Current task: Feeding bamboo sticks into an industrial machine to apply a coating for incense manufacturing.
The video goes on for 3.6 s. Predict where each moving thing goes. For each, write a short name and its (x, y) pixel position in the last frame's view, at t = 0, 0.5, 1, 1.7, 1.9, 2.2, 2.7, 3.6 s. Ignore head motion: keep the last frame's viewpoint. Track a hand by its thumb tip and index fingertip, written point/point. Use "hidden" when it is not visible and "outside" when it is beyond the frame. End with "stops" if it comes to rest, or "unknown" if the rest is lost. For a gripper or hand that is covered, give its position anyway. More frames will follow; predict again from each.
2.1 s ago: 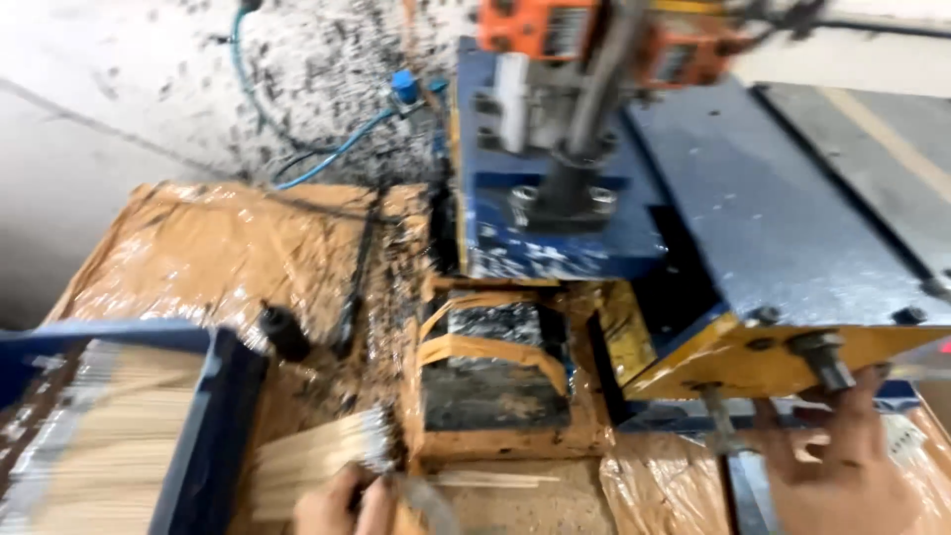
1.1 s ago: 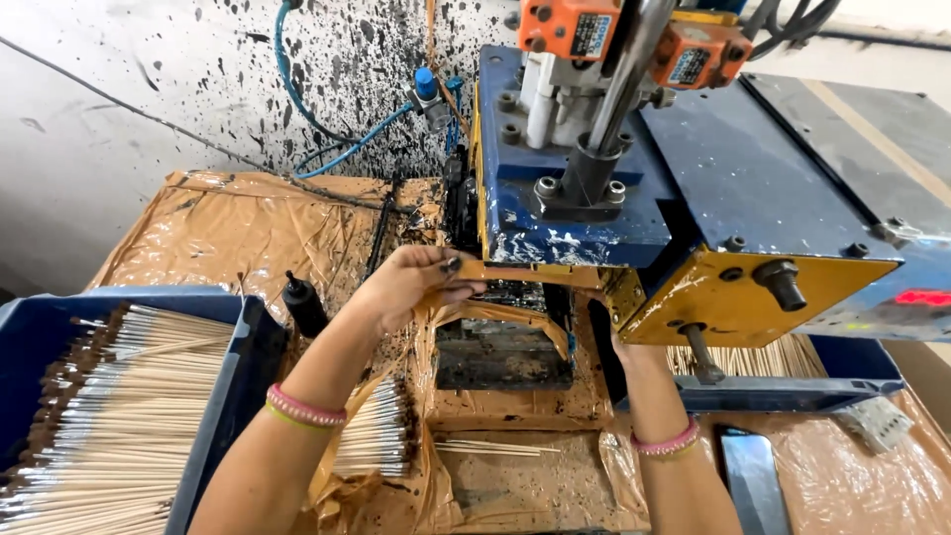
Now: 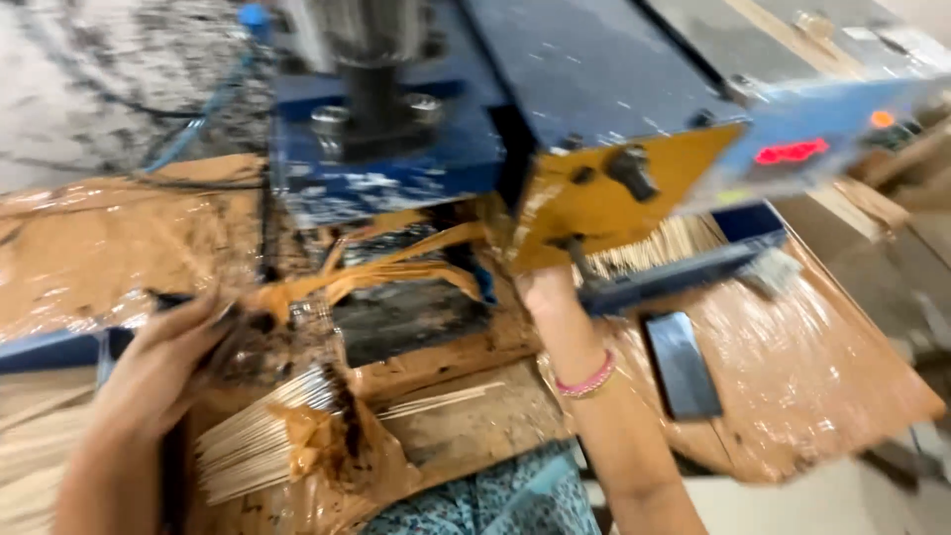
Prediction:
roll of brown packing tape: hidden hidden outside (810, 358) (805, 364) (791, 341) (815, 337) hidden
bundle of thin wooden sticks: (267, 438) (267, 438) (267, 438) (267, 438) (267, 438) (267, 438) (267, 438) (323, 454)
dark blue plastic bin of sticks: (676, 260) (676, 260) (676, 260) (698, 252) (713, 255) hidden hidden (501, 259)
left hand: (210, 336)/(226, 317) (550, 506)/(594, 408) (724, 341)/(737, 272) (672, 249)/(661, 240) (624, 245)/(649, 225) (646, 476)/(673, 445) (355, 472)/(334, 392) (288, 504)/(279, 507)
right hand: (541, 232)/(532, 223) outside outside (811, 402)/(792, 340) (817, 371)/(808, 345) (777, 343)/(779, 322) (696, 371)/(742, 335) (323, 512)/(294, 478)

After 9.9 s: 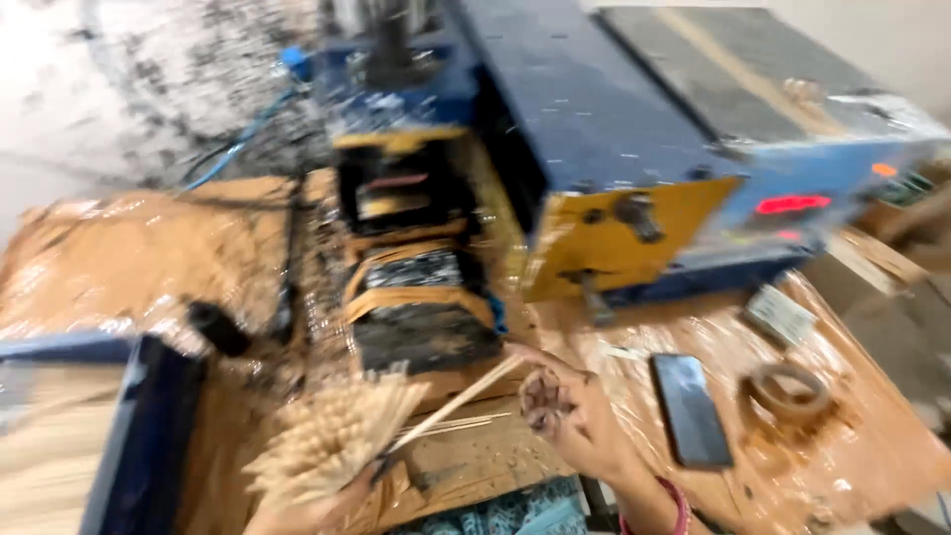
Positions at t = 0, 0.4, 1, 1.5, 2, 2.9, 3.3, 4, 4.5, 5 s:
bundle of thin wooden sticks: hidden (239, 278) (278, 239) (161, 425) (244, 256) (186, 366) (336, 371) (285, 242) (161, 407) (252, 248)
single wooden stick: hidden (393, 305) (373, 298) hidden hidden hidden hidden hidden hidden hidden
single wooden stick: hidden hidden hidden hidden hidden hidden (435, 376) (374, 298) hidden hidden
right hand: (546, 399)/(534, 354) (469, 310)/(455, 292) (496, 319)/(496, 319) (574, 353)/(575, 341) (468, 313)/(443, 289) (588, 346)/(593, 337) (506, 361)/(495, 341) (494, 321)/(485, 309) (589, 352)/(590, 350) (467, 302)/(447, 282)

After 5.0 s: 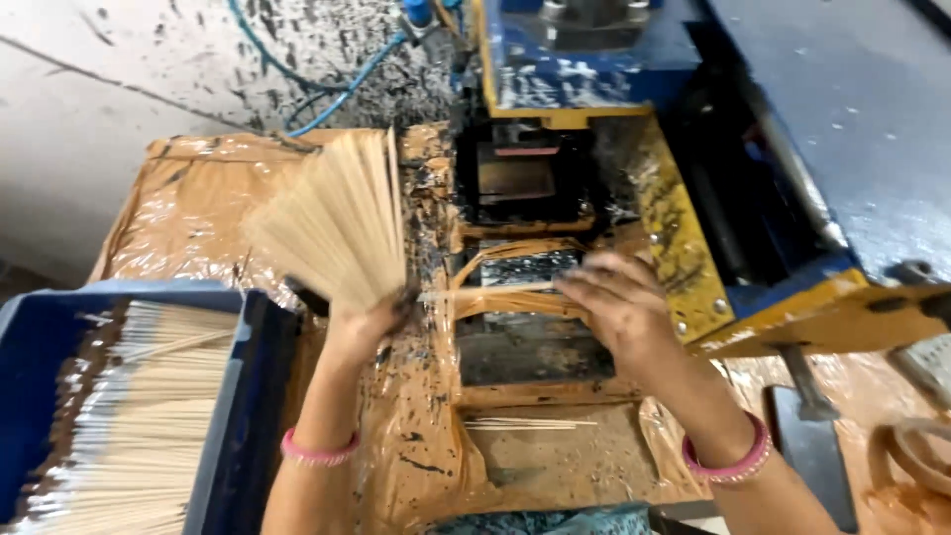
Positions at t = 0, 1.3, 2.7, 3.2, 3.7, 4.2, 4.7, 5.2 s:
bundle of thin wooden sticks: (339, 223) (466, 371) (438, 416) (376, 203) (364, 205) (423, 392) (342, 204) (380, 208)
single wooden stick: hidden hidden hidden (504, 273) (457, 275) hidden hidden hidden
left hand: (400, 303)/(409, 283) (445, 395)/(459, 366) (395, 362)/(414, 359) (421, 276)/(426, 262) (420, 284)/(424, 270) (434, 415)/(439, 383) (405, 278)/(406, 262) (436, 283)/(442, 268)
right hand: (583, 305)/(564, 283) (617, 384)/(608, 350) (627, 391)/(624, 386) (594, 290)/(566, 258) (608, 296)/(598, 281) (654, 394)/(641, 370) (584, 278)/(550, 256) (617, 317)/(604, 276)

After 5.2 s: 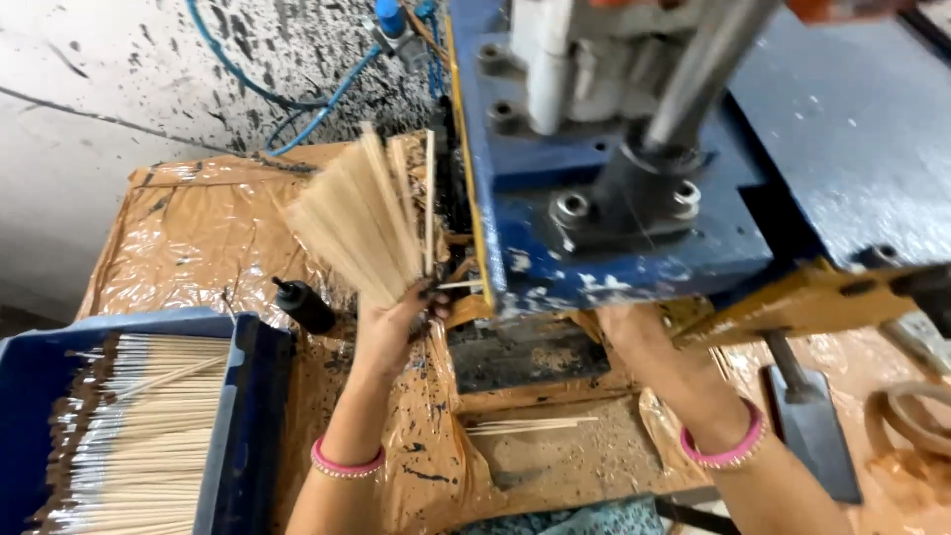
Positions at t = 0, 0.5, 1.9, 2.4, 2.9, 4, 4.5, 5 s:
bundle of thin wooden sticks: (364, 220) (352, 384) (274, 358) (331, 252) (371, 212) (328, 223) (351, 223) (274, 354)
single wooden stick: hidden hidden hidden (474, 309) (463, 284) hidden hidden hidden
single wooden stick: hidden hidden hidden hidden hidden (474, 292) (447, 282) hidden
left hand: (425, 294)/(430, 278) (397, 420)/(395, 384) (365, 384)/(359, 368) (386, 319)/(392, 306) (427, 286)/(431, 264) (390, 301)/(397, 284) (413, 289)/(419, 273) (362, 386)/(356, 367)
right hand: (607, 325)/(593, 284) (639, 378)/(650, 372) (720, 367)/(726, 355) (562, 321)/(546, 306) (599, 314)/(592, 304) (562, 317)/(542, 296) (592, 299)/(582, 288) (704, 369)/(717, 347)

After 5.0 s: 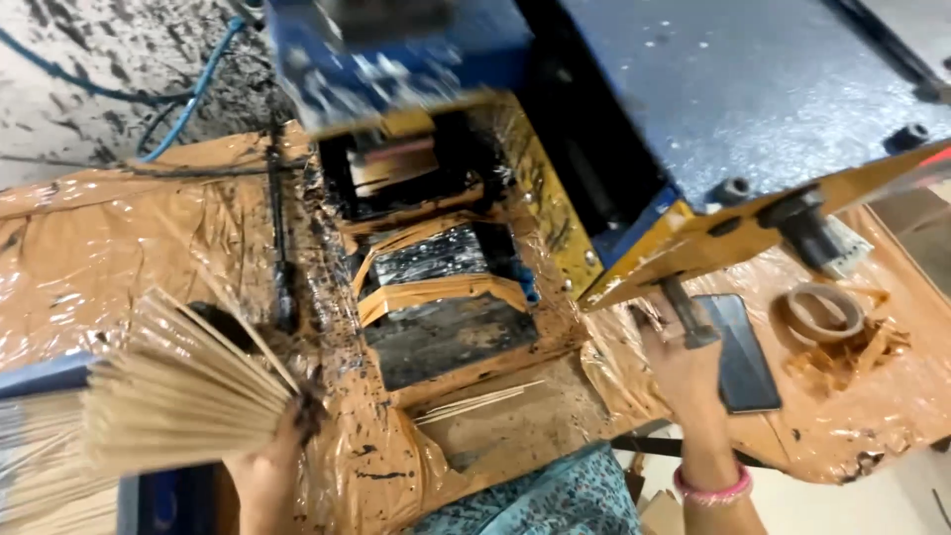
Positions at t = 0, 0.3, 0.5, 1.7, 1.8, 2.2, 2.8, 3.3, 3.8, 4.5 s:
bundle of thin wooden sticks: (186, 394) (396, 377) (158, 258) (332, 412) (414, 400) (199, 236) (248, 241) (395, 401) (238, 217) (140, 387)
single wooden stick: hidden (457, 377) (363, 292) hidden hidden hidden hidden hidden hidden hidden
single wooden stick: hidden hidden hidden hidden (494, 372) (380, 273) (422, 264) hidden hidden hidden
single wooden stick: hidden hidden hidden hidden hidden hidden hidden (481, 369) (398, 259) hidden
left hand: (297, 406)/(287, 388) (371, 430)/(351, 376) (270, 316)/(270, 299) (346, 441)/(353, 420) (374, 429)/(375, 395) (300, 296)/(298, 271) (329, 302)/(321, 280) (371, 432)/(370, 406) (317, 281)/(322, 258) (264, 390)/(257, 370)
right hand: (633, 318)/(641, 295) (521, 351)/(492, 321) (471, 288)/(437, 280) (543, 367)/(530, 324) (523, 375)/(506, 338) (480, 266)/(442, 256) (542, 277)/(528, 272) (532, 351)/(519, 323) (490, 261)/(458, 239) (620, 290)/(625, 277)

